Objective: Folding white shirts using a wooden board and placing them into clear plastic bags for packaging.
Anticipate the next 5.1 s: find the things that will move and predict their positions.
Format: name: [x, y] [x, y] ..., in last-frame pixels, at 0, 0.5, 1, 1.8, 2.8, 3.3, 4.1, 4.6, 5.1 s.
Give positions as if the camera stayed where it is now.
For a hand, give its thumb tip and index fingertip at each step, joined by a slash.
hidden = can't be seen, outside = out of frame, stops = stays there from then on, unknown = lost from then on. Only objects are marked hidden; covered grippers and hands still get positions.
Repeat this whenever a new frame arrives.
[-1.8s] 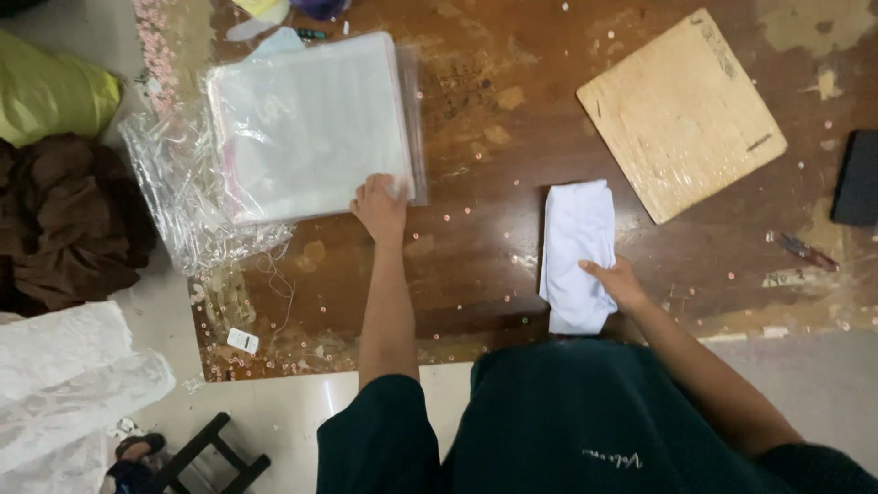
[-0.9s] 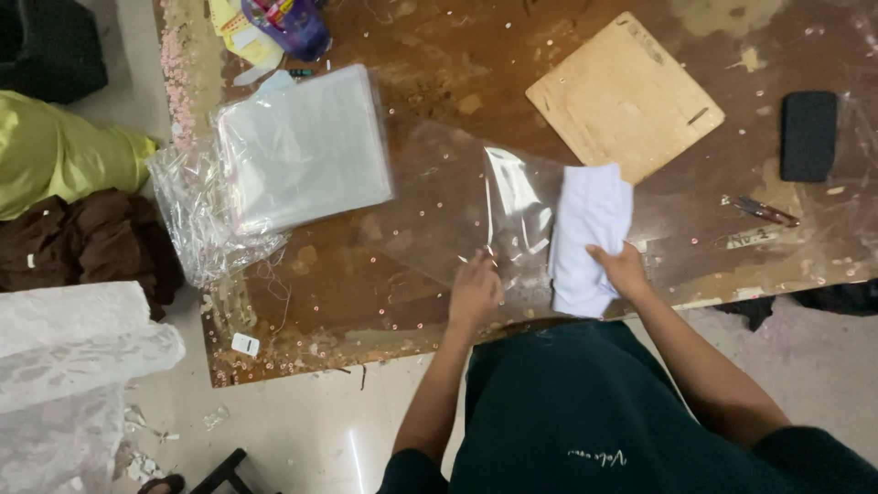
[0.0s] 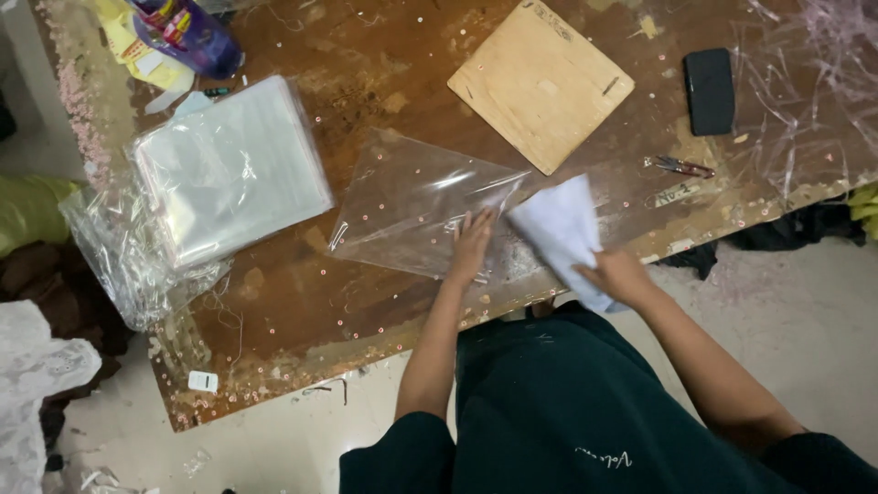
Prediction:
white shirt: [567, 236] [511, 239] [456, 191] [484, 217] [442, 158] [439, 179] stops
clear plastic bag: [436, 213] [464, 210] [473, 214] [491, 220] [450, 171] [453, 195] [452, 198] [451, 202] [443, 202]
left hand: [487, 227]/[497, 211] [528, 256]/[538, 235] [568, 296]/[577, 277] [472, 269]/[444, 267] [436, 272]/[404, 252] [458, 294]/[453, 284] [439, 282]/[447, 279] [422, 287]/[428, 283] [416, 305]/[417, 281]
right hand: [579, 273]/[586, 267] [532, 270]/[541, 263] [468, 222]/[483, 215] [525, 247]/[526, 213] [508, 242]/[513, 226] [485, 302]/[475, 291] [492, 287]/[489, 286] [708, 199]/[723, 179] [537, 250]/[525, 245]

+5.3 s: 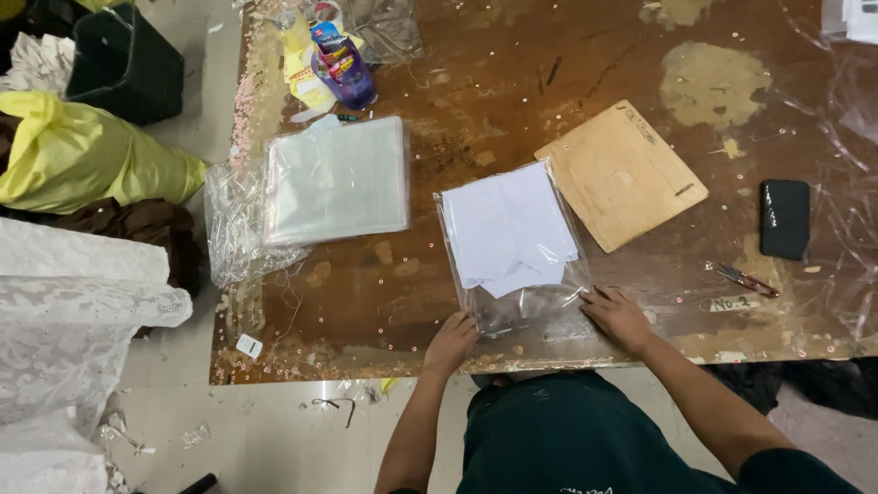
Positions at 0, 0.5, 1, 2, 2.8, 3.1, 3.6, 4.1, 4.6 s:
white shirt: [508, 229] [514, 254] [521, 269] [518, 267] [484, 215] hidden hidden hidden hidden
clear plastic bag: [512, 248] [515, 257] [522, 271] [520, 268] [484, 215] hidden hidden hidden hidden
left hand: [478, 337]/[475, 333] [469, 328]/[467, 330] [467, 322]/[467, 329] [514, 348]/[521, 322] [563, 368]/[582, 359] [548, 344]/[558, 334] [569, 339]/[559, 314] [592, 333]/[574, 304] [594, 351]/[574, 314]
right hand: [588, 314]/[582, 310] [586, 316]/[590, 317] [595, 298]/[603, 286] [575, 321]/[569, 300] [535, 191]/[529, 192] [580, 152]/[582, 133] [653, 320]/[666, 296] [683, 333]/[686, 332] [667, 490]/[665, 488]

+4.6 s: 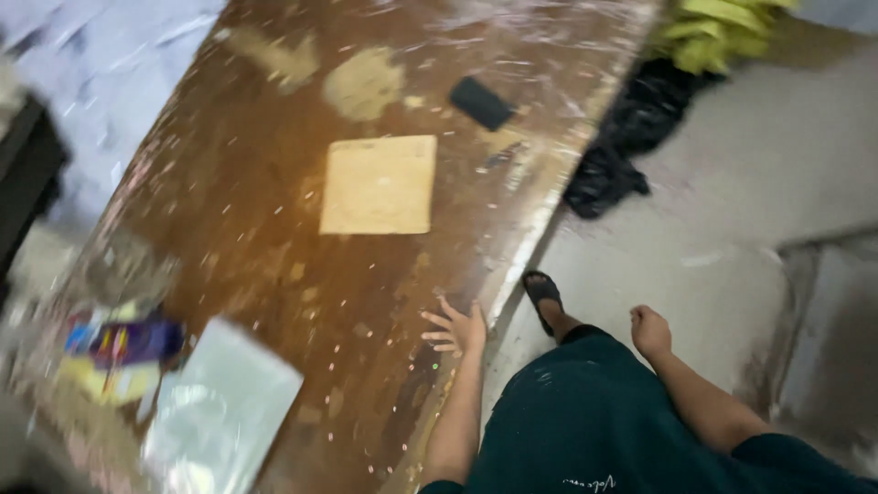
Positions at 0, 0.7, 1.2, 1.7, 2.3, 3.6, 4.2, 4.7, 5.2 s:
white shirt: hidden outside outside outside outside [705, 277] [477, 238] [447, 307] [440, 298]
left hand: [476, 305]/[442, 299] [686, 399]/[692, 370] outside outside outside [668, 344]/[671, 327] [500, 398]/[487, 385] [434, 397]/[411, 392] [369, 328]/[349, 327]
right hand: [632, 314]/[632, 315] [718, 387]/[713, 375] outside outside outside [791, 216]/[798, 210] [400, 323]/[378, 305] [468, 301]/[458, 276] [403, 252]/[401, 231]

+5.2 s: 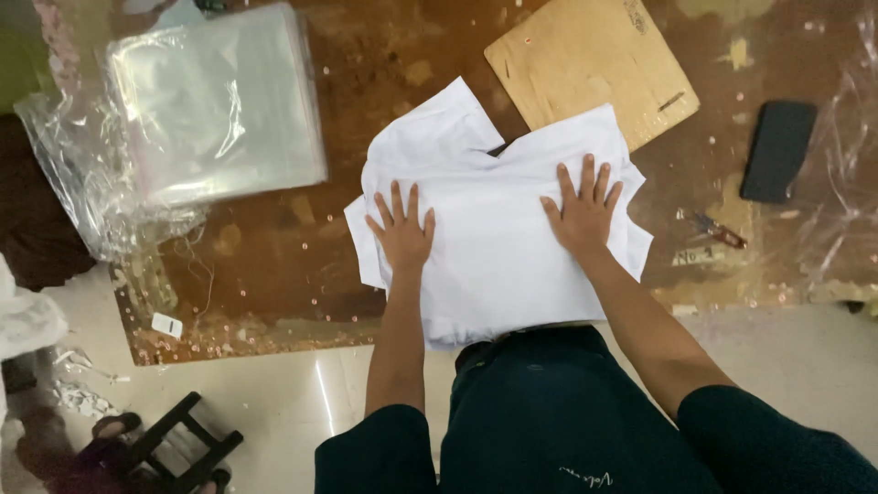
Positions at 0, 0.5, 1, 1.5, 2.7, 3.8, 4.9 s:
white shirt: [497, 226] [494, 202] [503, 172] [497, 184] [497, 184] [507, 201] [519, 178]
square wooden board: [593, 66] [593, 66] [593, 66] [581, 44] [419, 210] [409, 208] [409, 208]
left hand: [428, 209]/[413, 184] [426, 193]/[413, 167] [461, 88]/[455, 58] [423, 200]/[415, 179] [343, 288]/[338, 277] [425, 349]/[431, 339] [452, 273]/[449, 246]
right hand: [540, 193]/[561, 165] [543, 174]/[563, 142] [571, 85]/[578, 61] [620, 34]/[678, 29] [395, 190]/[392, 172] [603, 287]/[616, 297] [511, 281]/[513, 251]

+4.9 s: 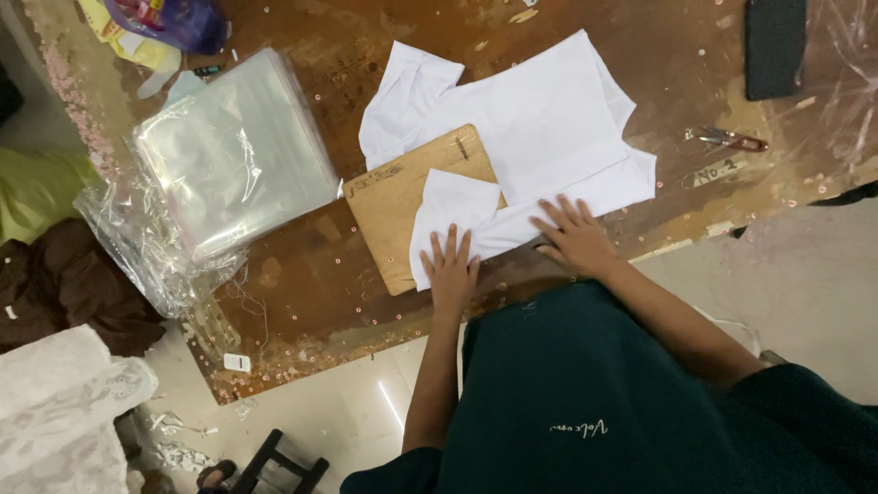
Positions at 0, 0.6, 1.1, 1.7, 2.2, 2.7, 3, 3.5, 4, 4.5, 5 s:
white shirt: [519, 151] [507, 142] [503, 149] [499, 182] [510, 175] [503, 176] [499, 176] [440, 206] [426, 218] [410, 196] [472, 200]
square wooden board: [423, 209] [423, 209] [423, 209] [423, 209] [423, 209] [423, 209] [423, 209] [423, 209] [413, 216] [427, 201] [491, 208]
left hand: [478, 255]/[469, 231] [415, 137]/[398, 124] [398, 87]/[388, 92] [442, 229]/[438, 229] [423, 176]/[398, 157] [576, 205]/[570, 179] [622, 200]/[613, 174] [479, 263]/[473, 252] [414, 301]/[419, 301] [400, 302]/[386, 300] [463, 287]/[453, 279]
right hand: [536, 249]/[530, 220] [578, 110]/[582, 94] [544, 57]/[545, 49] [575, 114]/[579, 88] [565, 116]/[584, 79] [590, 82]/[594, 53] [589, 84]/[599, 70] [384, 159]/[389, 162] [402, 181]/[390, 158] [458, 153]/[445, 128] [541, 173]/[538, 160]

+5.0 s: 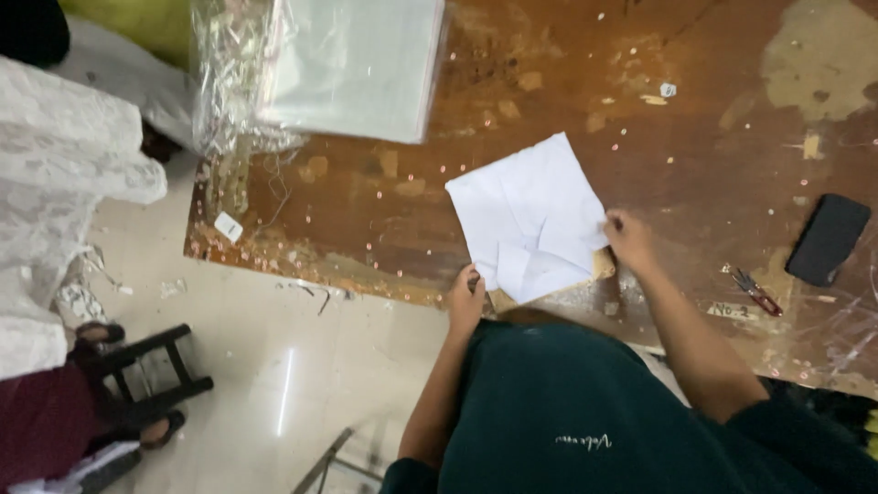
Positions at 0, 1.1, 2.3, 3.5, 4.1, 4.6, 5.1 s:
white shirt: [528, 220] [538, 218] [550, 216] [566, 228] [559, 225] [569, 228] [624, 274]
square wooden board: [538, 236] [537, 242] [714, 187] [710, 147] stops
clear plastic bag: hidden hidden hidden hidden [362, 48] [464, 99] [503, 211]
left hand: [481, 282]/[475, 272] [489, 206]/[494, 192] [511, 251]/[497, 232] [574, 272]/[579, 263] [411, 114]/[406, 109] [466, 176]/[462, 177] [528, 278]/[520, 267]
right hand: [600, 230]/[602, 219] [562, 297]/[557, 296] [715, 245]/[727, 240] [562, 238]/[566, 241] [558, 226]/[567, 233] [572, 235]/[581, 239] [624, 280]/[636, 278]

